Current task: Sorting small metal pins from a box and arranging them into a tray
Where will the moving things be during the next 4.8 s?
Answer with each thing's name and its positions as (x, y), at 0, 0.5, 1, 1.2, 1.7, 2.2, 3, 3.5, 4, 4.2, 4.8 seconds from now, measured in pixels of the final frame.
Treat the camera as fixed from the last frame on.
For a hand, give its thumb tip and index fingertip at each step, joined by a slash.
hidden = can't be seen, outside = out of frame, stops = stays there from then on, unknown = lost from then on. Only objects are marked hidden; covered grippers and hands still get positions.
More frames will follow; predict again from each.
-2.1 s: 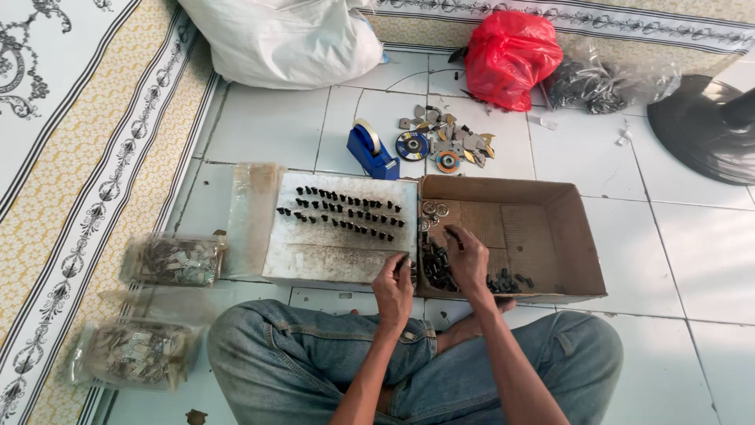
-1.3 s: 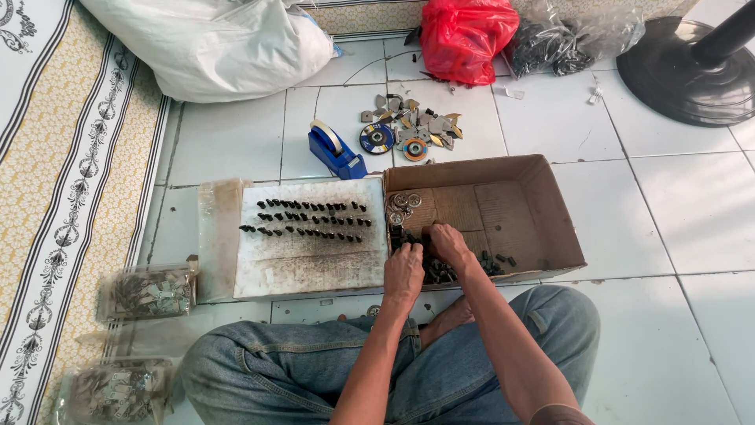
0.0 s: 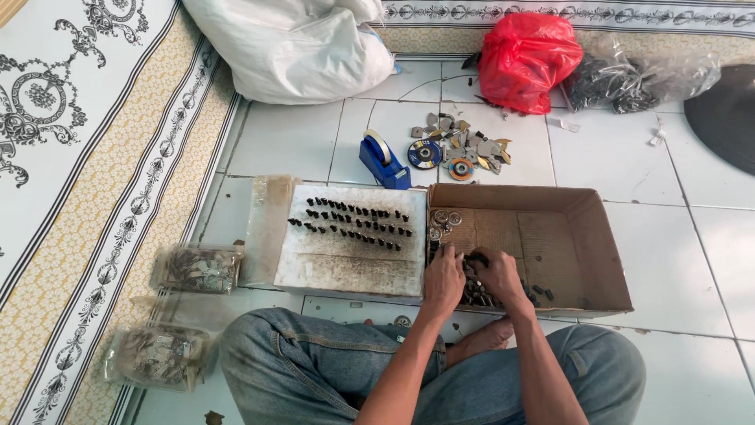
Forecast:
small black metal pin: hidden (466, 252) (471, 252) (471, 251) (479, 262) (483, 271) (464, 255) stops
left hand: (458, 254)/(450, 244) (461, 254)/(459, 247) (465, 255)/(463, 248) (462, 253)/(462, 248) (473, 263)/(474, 258) (478, 272)/(481, 266) (455, 260)/(457, 251) stops
right hand: (478, 263)/(471, 255) (483, 266)/(478, 254) (478, 252)/(480, 248) (481, 252)/(480, 249) (481, 270)/(483, 264) (492, 279)/(486, 271) (470, 259)/(468, 247) (473, 259)/(474, 250) (486, 254)/(487, 249) (479, 256)/(478, 252) (470, 257)/(469, 251)

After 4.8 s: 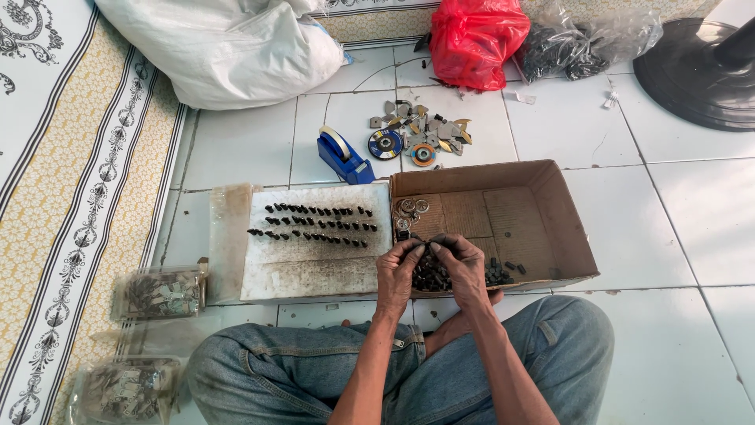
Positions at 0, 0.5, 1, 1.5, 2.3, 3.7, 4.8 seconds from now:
left hand: (420, 247)/(423, 241) (421, 248)/(424, 243) (421, 250)/(424, 245) (422, 249)/(424, 244) (384, 268)/(379, 247) (425, 248)/(426, 238) (425, 246)/(426, 235)
right hand: (436, 244)/(434, 239) (440, 243)/(444, 232) (438, 246)/(445, 235) (435, 248)/(437, 239) (402, 245)/(398, 238) (439, 239)/(437, 236) (431, 242)/(427, 238)

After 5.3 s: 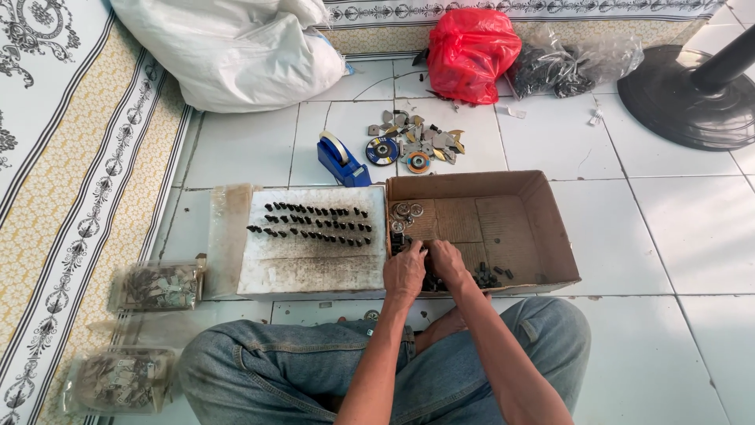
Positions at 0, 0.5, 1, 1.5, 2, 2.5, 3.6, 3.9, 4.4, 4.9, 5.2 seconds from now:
right hand: (426, 252)/(427, 254) (427, 253)/(427, 255) (428, 257)/(429, 253) (429, 262)/(423, 251) (442, 254)/(446, 249) (441, 251)/(434, 245) (439, 243)/(438, 238) (433, 244)/(436, 237) (434, 249)/(433, 244) (438, 259)/(435, 253) (430, 257)/(429, 244)

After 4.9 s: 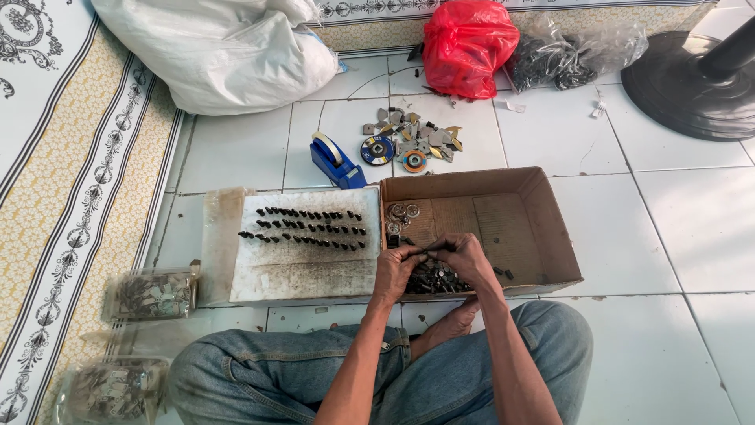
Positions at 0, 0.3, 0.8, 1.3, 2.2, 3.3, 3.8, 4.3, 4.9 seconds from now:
small black metal pin: (429, 253) (423, 251) (381, 269) (268, 254) (258, 247) (248, 243) stops
left hand: (424, 257)/(426, 251) (419, 254)/(421, 245) (383, 274)/(384, 263) (272, 269)/(266, 250) (266, 260)/(258, 241) (268, 261)/(261, 252) (370, 239)/(371, 223) (422, 258)/(425, 243) (422, 257)/(425, 247)
right hand: (434, 258)/(430, 252) (425, 256)/(424, 243) (396, 270)/(393, 261) (275, 246)/(268, 240) (265, 245)/(260, 235) (270, 255)/(265, 244) (386, 240)/(380, 227) (458, 255)/(457, 250) (453, 250)/(451, 248)

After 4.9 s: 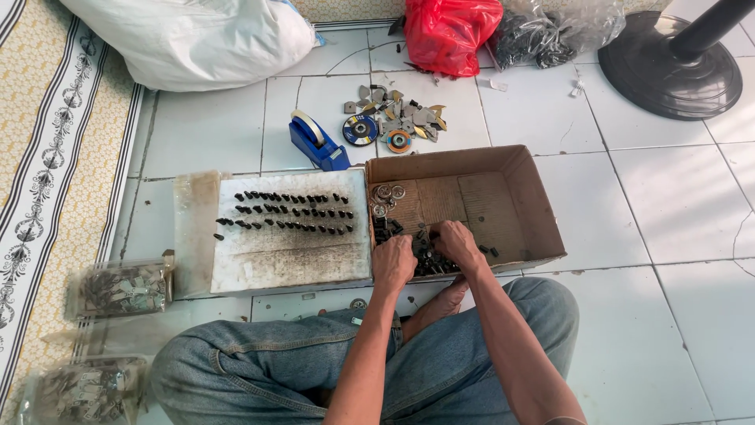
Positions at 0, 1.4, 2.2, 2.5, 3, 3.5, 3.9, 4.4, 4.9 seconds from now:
small black metal pin: hidden (417, 234) (419, 231) (417, 232) (418, 234) (419, 237) (411, 242) (289, 249) (239, 236)
left hand: (405, 249)/(408, 238) (413, 236)/(413, 227) (417, 236)/(412, 228) (411, 234)/(411, 229) (410, 237)/(412, 231) (412, 242)/(415, 234) (411, 247)/(408, 236) (298, 268)/(286, 248) (257, 260)/(239, 239)
right hand: (437, 241)/(435, 239) (419, 237)/(418, 228) (426, 229)/(429, 222) (425, 228)/(425, 221) (423, 232)/(430, 218) (427, 239)/(430, 226) (417, 246)/(415, 235) (296, 245)/(291, 235) (239, 235)/(234, 228)

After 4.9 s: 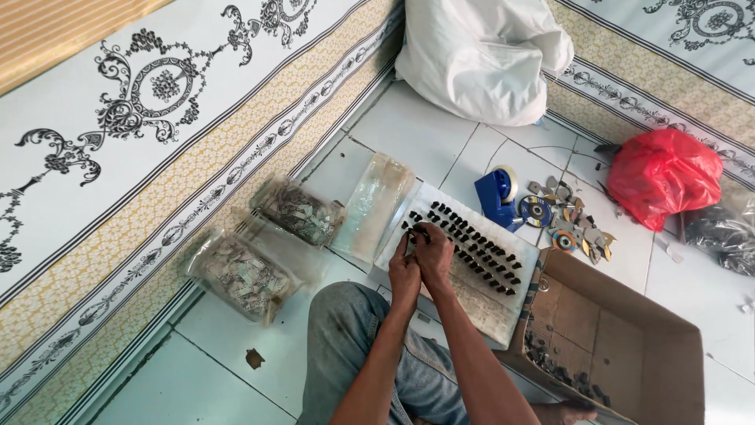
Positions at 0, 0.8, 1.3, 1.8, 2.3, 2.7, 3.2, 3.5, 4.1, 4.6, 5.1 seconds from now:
left hand: (404, 258)/(400, 231) (517, 301)/(520, 292) (523, 334)/(521, 345) (523, 331)/(520, 345) (523, 333)/(522, 345) (521, 335)/(522, 347) (521, 336)/(519, 349) (521, 334)/(520, 346) (519, 332)/(522, 344) (545, 326)/(550, 315) (554, 318)/(551, 313)
right hand: (416, 232)/(417, 223) (549, 317)/(548, 307) (560, 358)/(558, 349) (554, 348)/(553, 342) (566, 349)/(568, 339) (553, 357)/(566, 355) (553, 354)/(558, 354) (553, 345)/(552, 347) (548, 339)/(548, 345) (567, 341)/(562, 328) (584, 339)/(586, 329)

